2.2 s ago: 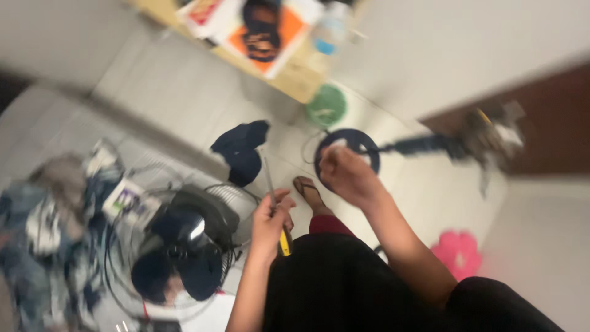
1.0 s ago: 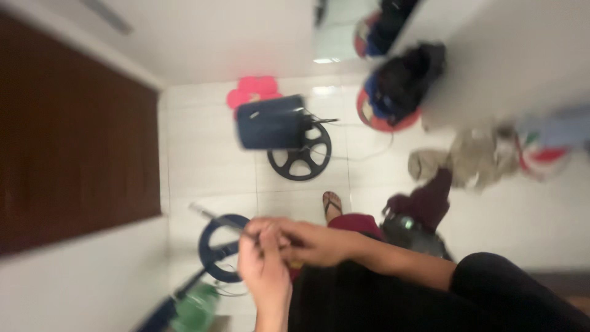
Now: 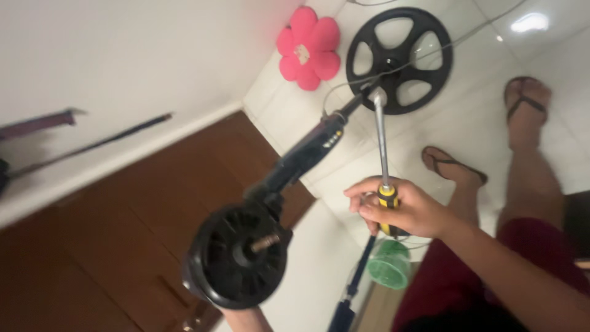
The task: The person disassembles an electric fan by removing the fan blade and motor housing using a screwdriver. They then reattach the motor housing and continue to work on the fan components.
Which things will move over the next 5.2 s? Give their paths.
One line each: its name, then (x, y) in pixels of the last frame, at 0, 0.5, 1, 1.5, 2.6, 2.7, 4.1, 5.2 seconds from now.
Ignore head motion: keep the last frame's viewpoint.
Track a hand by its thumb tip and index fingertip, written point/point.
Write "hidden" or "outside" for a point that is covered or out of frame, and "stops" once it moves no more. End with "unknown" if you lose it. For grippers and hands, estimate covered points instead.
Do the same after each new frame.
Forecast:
yellow and black screwdriver: (386, 183) (418, 155) (433, 314) outside outside outside (227, 259) (213, 245)
stand fan with blue motor housing and black base: (235, 255) (248, 252) (231, 255) (231, 255) (231, 255) (231, 255) (231, 249) (222, 257)
left hand: (202, 275)/(208, 249) (222, 265)/(227, 252) (255, 231)/(252, 223) (247, 254)/(245, 241) (248, 252)/(246, 242) (250, 248)/(250, 235) (230, 230)/(214, 261) (221, 232)/(205, 269)
right hand: (362, 212)/(347, 199) (412, 166)/(384, 148) outside/(433, 267) outside/(316, 307) outside outside (215, 259)/(242, 252) (202, 244)/(228, 240)

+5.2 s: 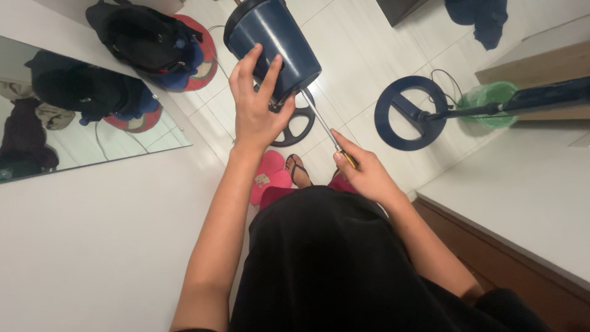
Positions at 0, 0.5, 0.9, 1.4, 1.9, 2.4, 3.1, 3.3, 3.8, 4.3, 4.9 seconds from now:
yellow and black screwdriver: (338, 148) (337, 151) (335, 150) (337, 150) (341, 146) (331, 148) (316, 139) (332, 142) (339, 147) (339, 156) (342, 152)
left hand: (290, 97)/(281, 58) (290, 97)/(281, 58) (290, 97)/(279, 58) (290, 96)/(280, 59) (287, 97)/(278, 60) (277, 101)/(246, 65) (298, 109)/(299, 108) (309, 115)/(310, 115) outside (262, 46)/(256, 4) (266, 53)/(254, 4)
right hand: (335, 156)/(332, 131) (334, 159)/(332, 133) (332, 158)/(330, 133) (332, 157)/(330, 130) (351, 136)/(331, 140) (339, 145)/(328, 143) (340, 160)/(334, 148) (351, 183)/(360, 157) (351, 177)/(358, 156) (355, 185)/(362, 174) (365, 166)/(357, 163)

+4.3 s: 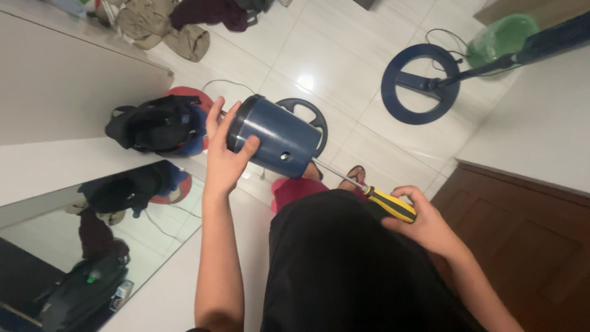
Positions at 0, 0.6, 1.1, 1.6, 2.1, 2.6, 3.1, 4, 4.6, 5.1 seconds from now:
left hand: (262, 141)/(243, 108) (268, 144)/(242, 108) (267, 143)/(241, 107) (268, 145)/(242, 107) (269, 144)/(242, 108) (269, 145)/(243, 107) (269, 143)/(243, 108) (270, 143)/(244, 108) (254, 147)/(205, 131) (270, 155)/(247, 148)
right hand: (393, 215)/(396, 199) (396, 195)/(387, 192) (388, 206)/(386, 193) (380, 204)/(379, 197) (382, 203)/(382, 193) (383, 203)/(381, 191) (383, 196)/(378, 189) (380, 186)/(373, 179) (379, 183)/(369, 181) (373, 199)/(376, 181)

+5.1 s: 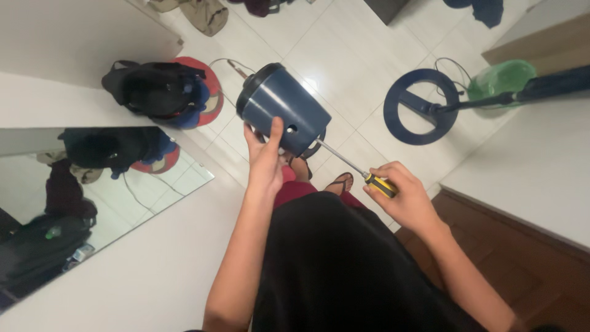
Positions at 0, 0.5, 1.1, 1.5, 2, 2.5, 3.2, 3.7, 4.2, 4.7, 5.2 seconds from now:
left hand: (274, 124)/(249, 117) (292, 127)/(248, 91) (288, 126)/(246, 92) (285, 127)/(244, 93) (284, 127)/(244, 93) (285, 127)/(246, 95) (284, 127)/(243, 94) (283, 127)/(242, 93) (283, 127)/(241, 94) (283, 127)/(240, 94) (265, 119)/(239, 98)
right hand: (365, 190)/(370, 173) (368, 189)/(372, 172) (372, 179)/(375, 163) (374, 176)/(364, 179) (371, 183)/(369, 170) (378, 168)/(361, 181) (367, 183)/(369, 165) (374, 170)/(370, 161) (372, 171)/(369, 163) (369, 175)/(367, 164) (360, 184)/(362, 165)

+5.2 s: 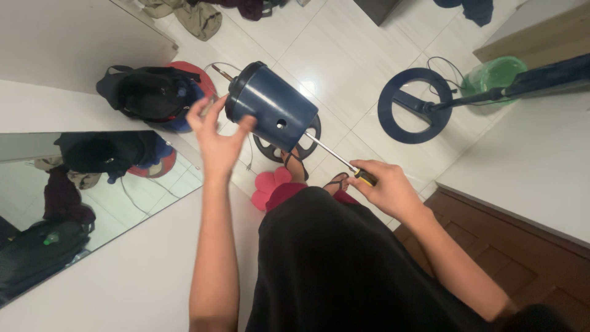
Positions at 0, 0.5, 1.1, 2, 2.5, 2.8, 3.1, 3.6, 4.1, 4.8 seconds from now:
yellow and black screwdriver: (356, 172) (356, 174) (362, 173) (363, 171) (359, 177) (359, 178) (372, 184) (344, 107) (326, 116) (324, 124)
left hand: (252, 118)/(226, 97) (237, 63)/(200, 57) (241, 63)/(257, 82) (238, 64)/(254, 80) (237, 62)/(251, 83) (241, 89)/(245, 74) (236, 100)/(236, 74) (248, 121)/(257, 118) (259, 122)/(259, 116) (258, 117)/(231, 87)
right hand: (346, 179)/(349, 161) (356, 189)/(356, 167) (363, 182)/(367, 171) (373, 179)/(371, 169) (371, 181)/(364, 180) (370, 184)/(362, 180) (377, 197)/(375, 184) (332, 116)/(329, 104) (311, 137)/(316, 117) (298, 149)/(315, 119)

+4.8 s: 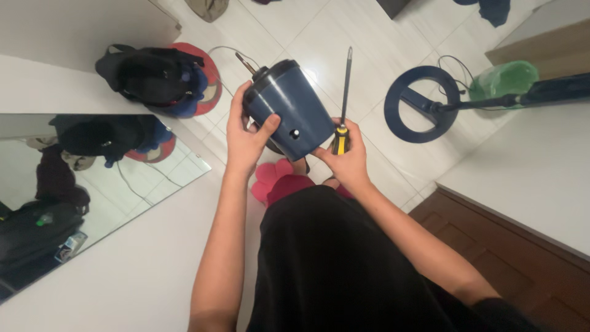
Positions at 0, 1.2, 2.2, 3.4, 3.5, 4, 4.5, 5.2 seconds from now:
yellow and black screwdriver: (342, 126) (345, 121) (369, 195) (358, 190) (359, 189) (363, 185) stops
left hand: (278, 117)/(250, 83) (288, 116)/(254, 86) (291, 134)/(247, 84) (294, 130)/(247, 81) stops
right hand: (314, 150)/(333, 120) (325, 143)/(337, 116) (366, 205)/(361, 179) (355, 200)/(350, 176) (357, 199)/(351, 175) (366, 188)/(360, 184) (360, 198)/(357, 180) (358, 198)/(361, 184)

